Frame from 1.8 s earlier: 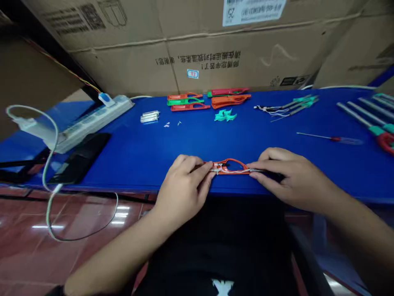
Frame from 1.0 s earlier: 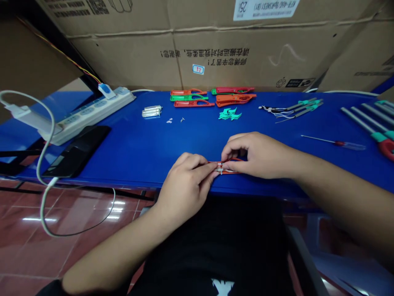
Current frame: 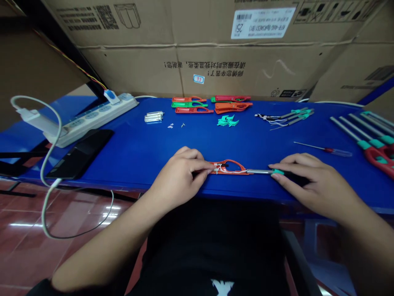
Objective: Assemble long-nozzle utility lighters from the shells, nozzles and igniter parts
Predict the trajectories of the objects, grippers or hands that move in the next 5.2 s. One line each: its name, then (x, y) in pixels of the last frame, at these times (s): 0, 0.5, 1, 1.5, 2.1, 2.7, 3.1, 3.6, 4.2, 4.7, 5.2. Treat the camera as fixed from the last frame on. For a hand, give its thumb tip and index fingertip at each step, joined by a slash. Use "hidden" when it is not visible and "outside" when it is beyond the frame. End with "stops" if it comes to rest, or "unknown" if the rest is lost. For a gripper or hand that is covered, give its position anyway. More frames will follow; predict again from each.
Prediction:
orange lighter body with metal nozzle: (231, 169) (229, 168) (229, 171) (225, 170) (227, 169) (227, 169) (222, 171) (222, 171) (221, 170) (220, 170) (227, 170)
teal plastic trigger: hidden hidden hidden hidden (230, 122) (235, 160) (228, 168) (227, 169) (225, 168) (223, 168) (227, 169)
left hand: (210, 169)/(218, 168) (207, 165)/(211, 161) (207, 170)/(213, 168) (208, 172)/(214, 169) (204, 169)/(207, 167) (221, 176)/(224, 158) (220, 177)/(225, 159) (220, 178)/(224, 167) (219, 177)/(222, 167) (219, 177)/(223, 167) (220, 177)/(228, 172)
right hand: (277, 176)/(268, 169) (268, 175)/(258, 169) (254, 173)/(245, 174) (243, 176)/(236, 179) (234, 127)/(232, 123) (242, 162)/(236, 163) (239, 174)/(231, 173) (239, 173)/(229, 174) (240, 174)/(227, 176) (238, 174)/(224, 175) (238, 172)/(234, 176)

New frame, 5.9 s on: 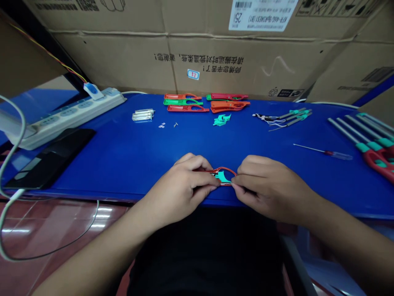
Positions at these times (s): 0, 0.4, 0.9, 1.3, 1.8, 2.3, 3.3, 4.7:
orange lighter body with metal nozzle: (224, 178) (223, 177) (222, 178) (215, 178) (213, 179) (220, 178) (209, 178) (215, 178)
left hand: (217, 186)/(222, 187) (215, 185)/(222, 186) (216, 185)/(226, 182) (213, 185)/(218, 158) (215, 185)/(223, 176) (214, 184)/(226, 175) (199, 182)/(206, 179) (202, 183)/(206, 179)
right hand: (236, 185)/(237, 192) (233, 184)/(235, 191) (231, 180)/(228, 187) (226, 181)/(229, 190) (219, 181)/(223, 181) (222, 179)/(230, 178) (219, 188)/(207, 178) (231, 181)/(222, 184)

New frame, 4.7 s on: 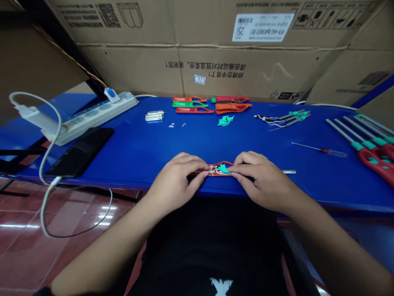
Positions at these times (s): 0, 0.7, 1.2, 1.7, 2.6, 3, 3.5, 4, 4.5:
left hand: (208, 174)/(211, 171) (204, 171)/(205, 174) (202, 180)/(206, 168) (200, 176)/(211, 162) (207, 178)/(217, 159) (206, 178)/(220, 160) (205, 178)/(218, 173) (205, 176)/(219, 174) (208, 173)/(221, 168)
right hand: (234, 173)/(225, 176) (228, 172)/(224, 179) (230, 174)/(225, 178) (229, 173)/(225, 180) (225, 173)/(223, 180) (229, 169)/(223, 168) (231, 179)/(226, 177) (231, 179)/(225, 177) (246, 138)/(241, 137)

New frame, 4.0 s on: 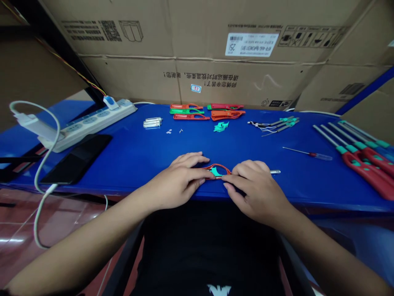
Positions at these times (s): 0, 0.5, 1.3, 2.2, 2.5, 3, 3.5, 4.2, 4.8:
orange lighter cover shell: (228, 113) (228, 113) (224, 115) (206, 147) (206, 173) (204, 165) (205, 170) (205, 174) (207, 176)
left hand: (202, 181)/(216, 179) (205, 178)/(217, 172) (184, 107)/(185, 105) (198, 150)/(193, 152) (197, 169)/(188, 178) (195, 165)/(191, 155) (196, 177)/(193, 165) (196, 188)/(195, 171) (196, 192)/(194, 172)
right hand: (227, 183)/(222, 181) (240, 144)/(235, 142) (233, 109)/(232, 111) (231, 158)/(222, 145) (228, 171)/(219, 166) (234, 172)/(226, 169) (233, 174)/(225, 170) stops

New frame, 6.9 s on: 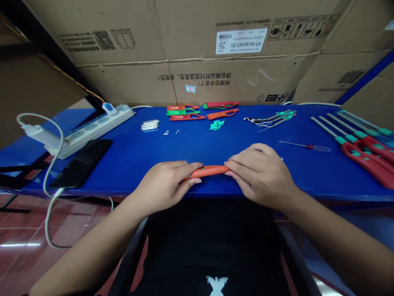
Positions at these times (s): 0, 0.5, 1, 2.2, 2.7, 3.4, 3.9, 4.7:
orange lighter body with metal nozzle: (211, 171) (210, 168) (209, 170) (215, 164) (184, 127) (189, 158) (182, 158) (182, 158)
orange lighter cover shell: (207, 171) (201, 168) (201, 169) (204, 164) (182, 109) (196, 157) (191, 157) (191, 157)
screwdriver with clear and red handle: (308, 146) (308, 146) (308, 146) (308, 146) (288, 127) (257, 99) (237, 112) (232, 116)
left hand: (198, 179)/(203, 166) (200, 177)/(193, 164) (199, 179)/(196, 161) (187, 170)/(186, 153) (188, 74)/(191, 96) (208, 152)/(207, 149) (171, 129)/(168, 128) (178, 133)/(178, 130)
right hand: (231, 171)/(225, 168) (252, 163)/(244, 155) (247, 170)/(243, 163) (235, 167)/(226, 164) (263, 140)/(261, 138) (252, 103)/(248, 102) (237, 116)/(232, 114) (227, 120)/(224, 114)

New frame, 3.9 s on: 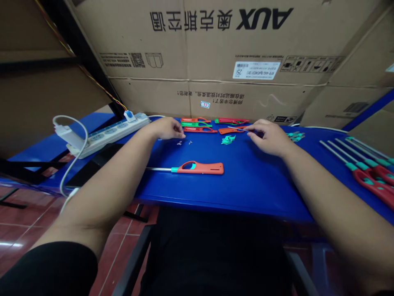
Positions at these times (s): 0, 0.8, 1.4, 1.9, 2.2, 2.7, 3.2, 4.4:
screwdriver with clear and red handle: (251, 130) (248, 134) (252, 124) (241, 168) (232, 186) (238, 175) (243, 161) hidden
tiny silver screw: hidden (191, 142) (205, 161) (220, 182) (220, 182) (220, 182) (220, 182) (220, 164)
left hand: (185, 139)/(182, 138) (191, 144)/(191, 140) (221, 154)/(222, 150) (213, 175)/(213, 166) (214, 174)/(223, 161) (212, 174)/(221, 163) (210, 177)/(218, 166) (215, 178)/(219, 162)
right hand: (249, 133)/(244, 131) (241, 136)/(237, 130) (247, 122)/(245, 121) (230, 176)/(226, 175) (223, 185)/(220, 188) (234, 185)/(240, 178) (236, 160)/(239, 161) (222, 166)/(222, 167)

